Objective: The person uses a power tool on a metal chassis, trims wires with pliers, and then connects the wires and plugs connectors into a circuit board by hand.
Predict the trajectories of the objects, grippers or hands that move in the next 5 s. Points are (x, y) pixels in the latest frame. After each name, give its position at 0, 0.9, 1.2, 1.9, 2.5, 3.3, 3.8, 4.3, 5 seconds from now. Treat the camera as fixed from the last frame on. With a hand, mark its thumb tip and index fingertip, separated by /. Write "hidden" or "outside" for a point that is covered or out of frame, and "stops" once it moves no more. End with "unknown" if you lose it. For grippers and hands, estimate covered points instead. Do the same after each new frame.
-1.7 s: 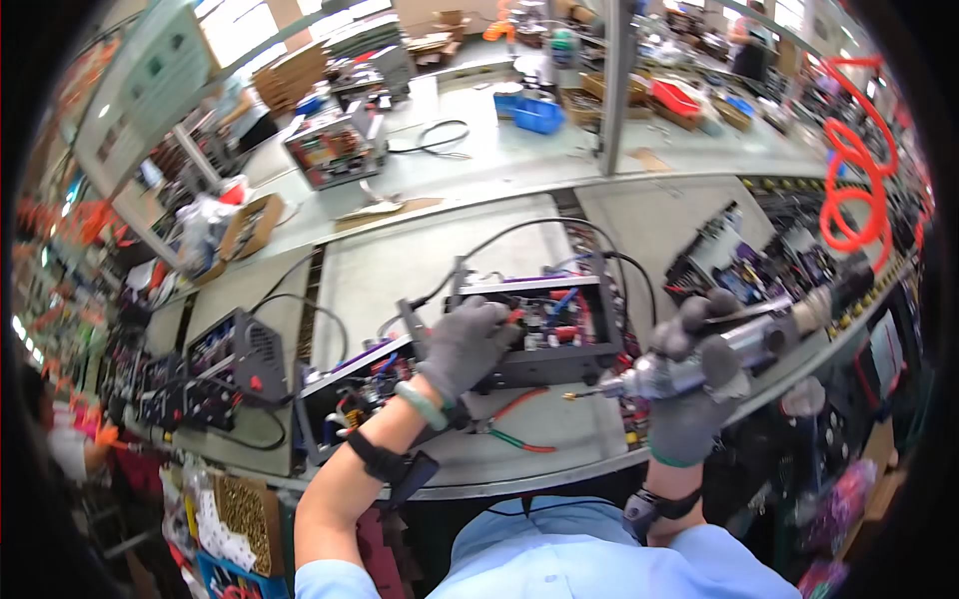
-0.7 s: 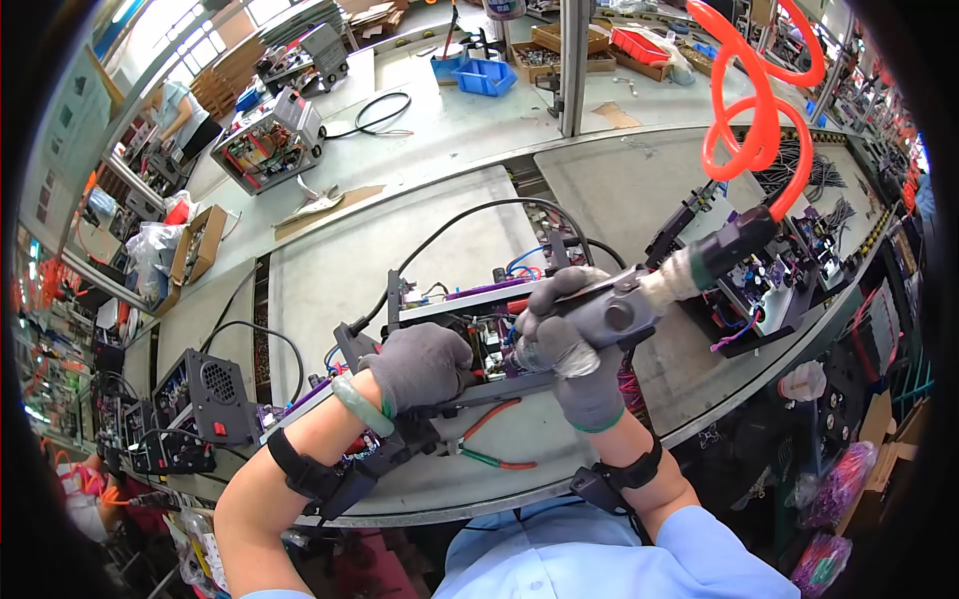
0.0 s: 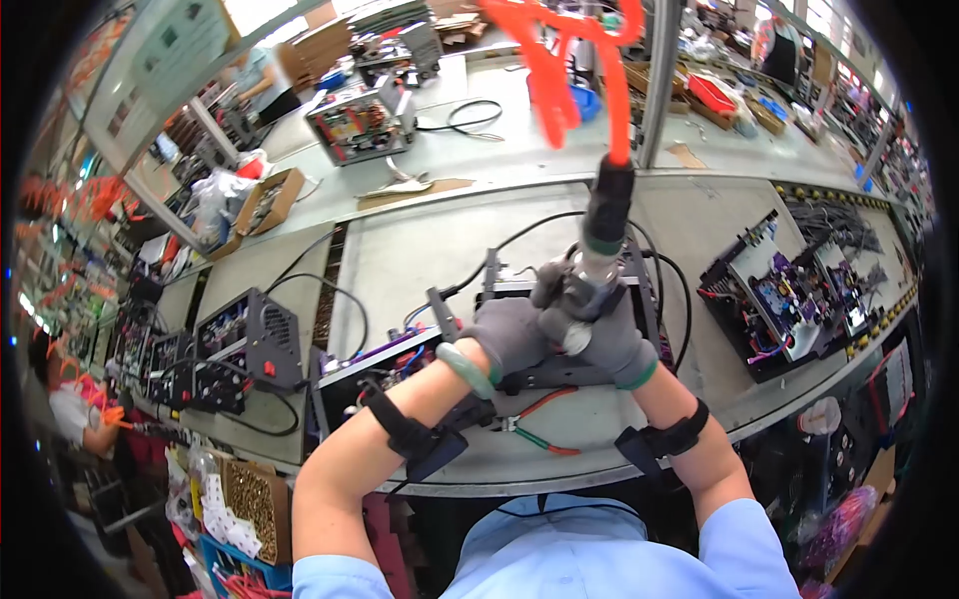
silver pneumatic screwdriver: (593, 273) (423, 425) (362, 441) (459, 376) (362, 380) (273, 360) (280, 363) (263, 371) (241, 321)
left hand: (548, 343)/(537, 338) (246, 503)/(247, 500) (300, 432)/(303, 430) (323, 405)/(319, 405) (289, 410)/(300, 418) (278, 441)/(285, 425) (273, 439)/(281, 430) (268, 429)/(300, 421) (330, 406)/(316, 383)
right hand: (539, 317)/(543, 273) (394, 455)/(387, 331) (337, 466)/(334, 347) (419, 415)/(429, 316) (331, 430)/(338, 335) (243, 403)/(245, 345) (247, 407)/(250, 354) (244, 433)/(220, 371) (234, 365)/(226, 340)

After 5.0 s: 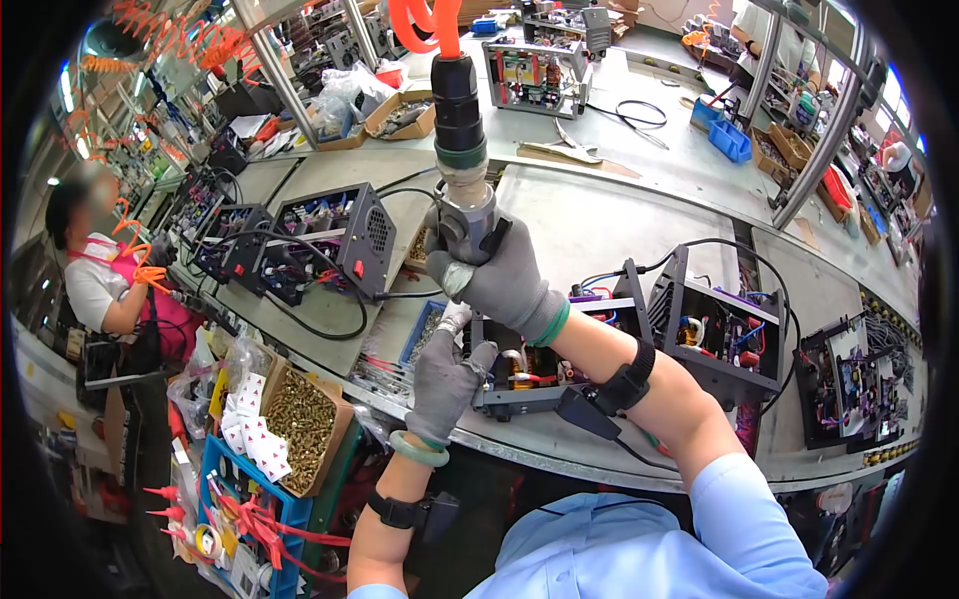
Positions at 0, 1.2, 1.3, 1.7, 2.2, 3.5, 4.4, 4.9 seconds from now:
silver pneumatic screwdriver: (468, 210) (845, 391) (857, 398) (866, 399) (866, 406) (868, 386) (751, 183) (744, 174)
left hand: (492, 344)/(473, 313) (656, 391)/(672, 397) (684, 392)/(695, 397) (687, 388)/(695, 382) (696, 382)/(713, 392) (709, 348)/(723, 372) (677, 313)/(658, 277) (672, 312)/(658, 275)
right hand: (431, 260)/(428, 224) (814, 403)/(831, 325) (829, 406)/(844, 336) (843, 405)/(854, 341) (843, 407)/(857, 352) (848, 392)/(856, 335) (715, 195)/(720, 181) (710, 197)/(716, 182)

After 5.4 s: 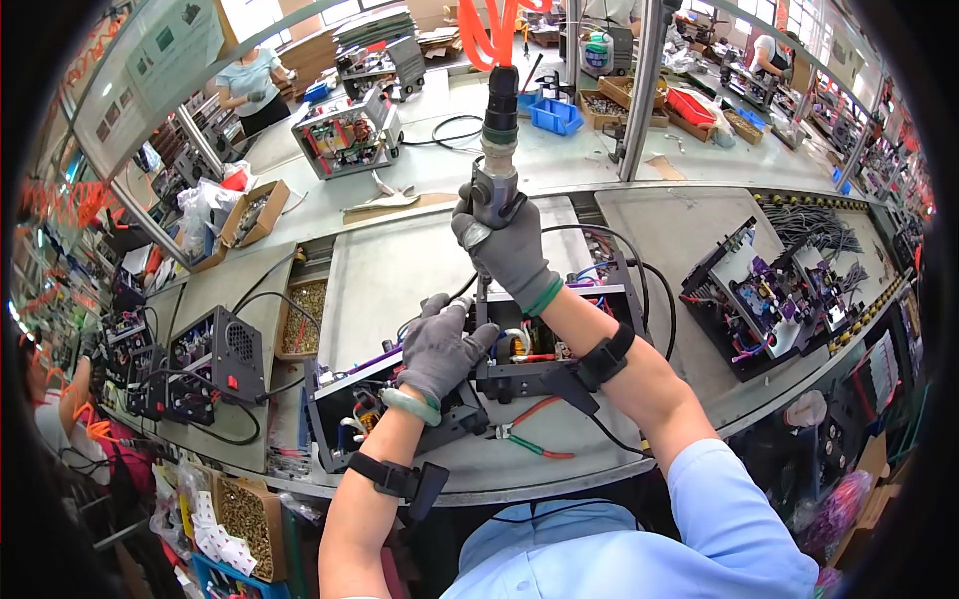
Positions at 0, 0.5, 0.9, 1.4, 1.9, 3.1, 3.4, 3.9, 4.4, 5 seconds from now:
silver pneumatic screwdriver: (496, 180) (484, 194) (468, 196) (563, 130) (662, 305) (657, 304) (655, 306) (652, 304) (650, 302) (642, 300)
black metal chassis with circuit boards: (554, 335) (554, 335) (554, 335) (554, 335) (576, 334) (549, 331) stops
left hand: (485, 331)/(461, 304) (485, 331)/(460, 302) (489, 332)/(465, 303) (494, 332)/(472, 301) (554, 309)/(531, 271) (583, 370)/(576, 321) (573, 365)/(576, 325) (411, 373)/(377, 345) (381, 375)/(376, 337) (412, 439)/(385, 382)
right hand: (454, 215)/(461, 204) (450, 235)/(449, 215) (438, 239)/(442, 225) (492, 177)/(493, 143) (657, 315)/(631, 295) (645, 311)/(623, 291) (648, 314)/(625, 291) (645, 314)/(621, 290) (643, 315)/(618, 289) (635, 318)/(611, 293)

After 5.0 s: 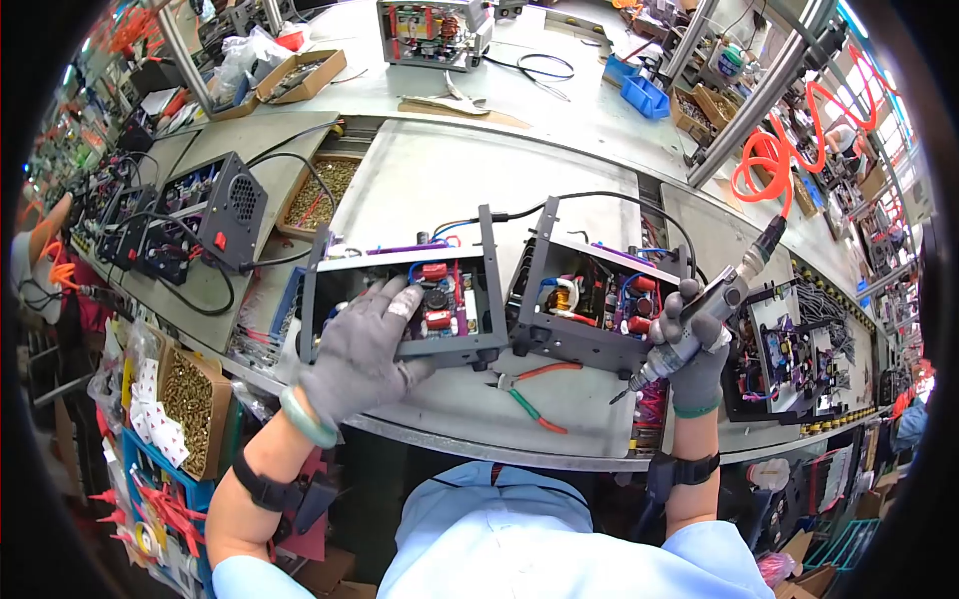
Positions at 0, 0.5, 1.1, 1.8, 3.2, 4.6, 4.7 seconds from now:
silver pneumatic screwdriver: (716, 304) (577, 373) (584, 265) (646, 197) (634, 405) (607, 434) (601, 435)
black metal chassis with circuit boards: (602, 299) (605, 295) (618, 197) (601, 259) (606, 301) stops
black metal chassis with circuit boards: (402, 307) (400, 281) (414, 171) (404, 256) (402, 312) stops
left hand: (420, 365)/(413, 288) (376, 333)/(388, 289) (385, 216)/(398, 187) (436, 203)/(415, 206) (431, 390)/(413, 331) (293, 310)/(296, 307) (293, 312)/(293, 305)
right hand: (707, 319)/(686, 283) (593, 383)/(589, 354) (594, 270)/(595, 246) (639, 216)/(636, 208) (598, 400)/(626, 360) (556, 441)/(566, 413) (551, 441)/(563, 412)

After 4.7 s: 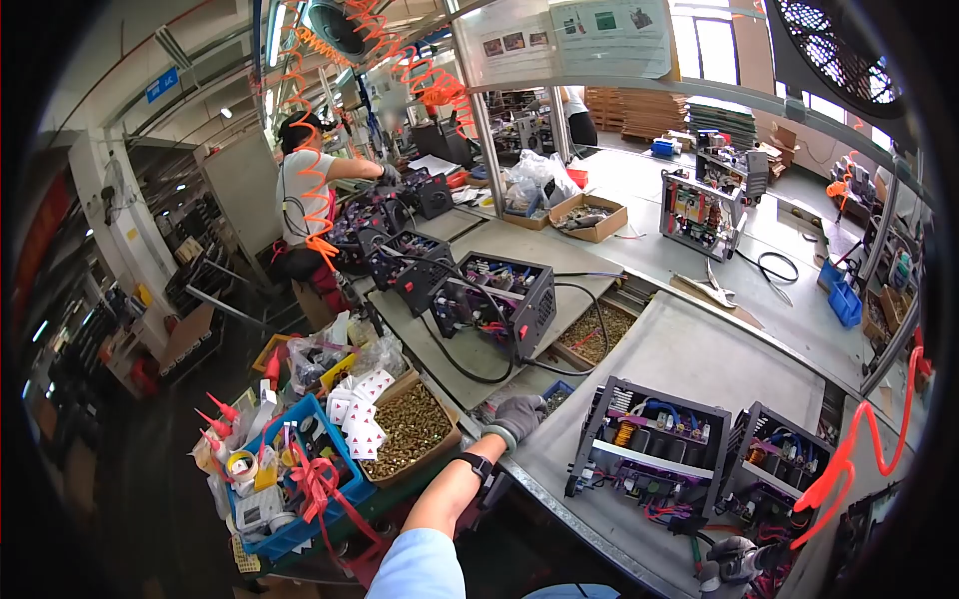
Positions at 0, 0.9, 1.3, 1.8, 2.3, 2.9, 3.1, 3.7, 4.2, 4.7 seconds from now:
silver pneumatic screwdriver: (745, 565) (708, 503) (676, 534) (708, 344) (661, 347) (659, 345) (627, 339) (766, 423) (801, 494) (811, 495)
left hand: (542, 412)/(543, 407) (567, 480)/(591, 483) (565, 482)/(592, 485) (581, 458)/(560, 427) (595, 446)/(581, 431) (598, 441)/(588, 423) (596, 442)/(585, 429) (544, 409)/(543, 407) (542, 417)/(544, 415) (549, 410)/(542, 411)
right hand: (711, 563)/(729, 543) (675, 517)/(696, 442) (648, 546)/(678, 476) (646, 371)/(658, 337) (613, 369)/(623, 337) (614, 365)/(625, 335) (587, 364)/(594, 344) (727, 461)/(730, 383) (779, 526)/(790, 456) (788, 508)/(805, 440)

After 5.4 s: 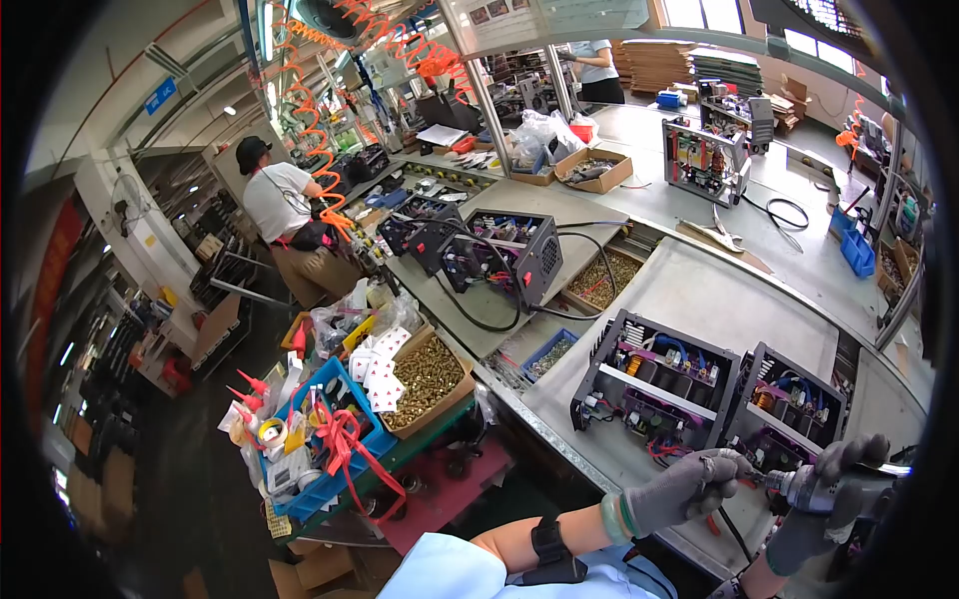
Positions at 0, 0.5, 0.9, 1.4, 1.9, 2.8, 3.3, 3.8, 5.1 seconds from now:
silver pneumatic screwdriver: (847, 491) (852, 486) (840, 492) (869, 502) (881, 473) (824, 321) (814, 321) (811, 323) hidden
left hand: (734, 460)/(744, 468) (731, 445)/(740, 454) (734, 428)/(744, 441) (747, 441)/(747, 474) (752, 438)/(748, 467) (741, 412)/(734, 382) (741, 408)/(730, 390) (741, 409)/(728, 389) (713, 530)/(735, 522)
right hand: (844, 492)/(869, 434) (844, 485)/(865, 430) (835, 506)/(867, 438) (828, 546)/(858, 471) (860, 481)/(879, 423) (788, 329)/(794, 314) (770, 332)/(784, 311) (768, 332)/(784, 307) unknown

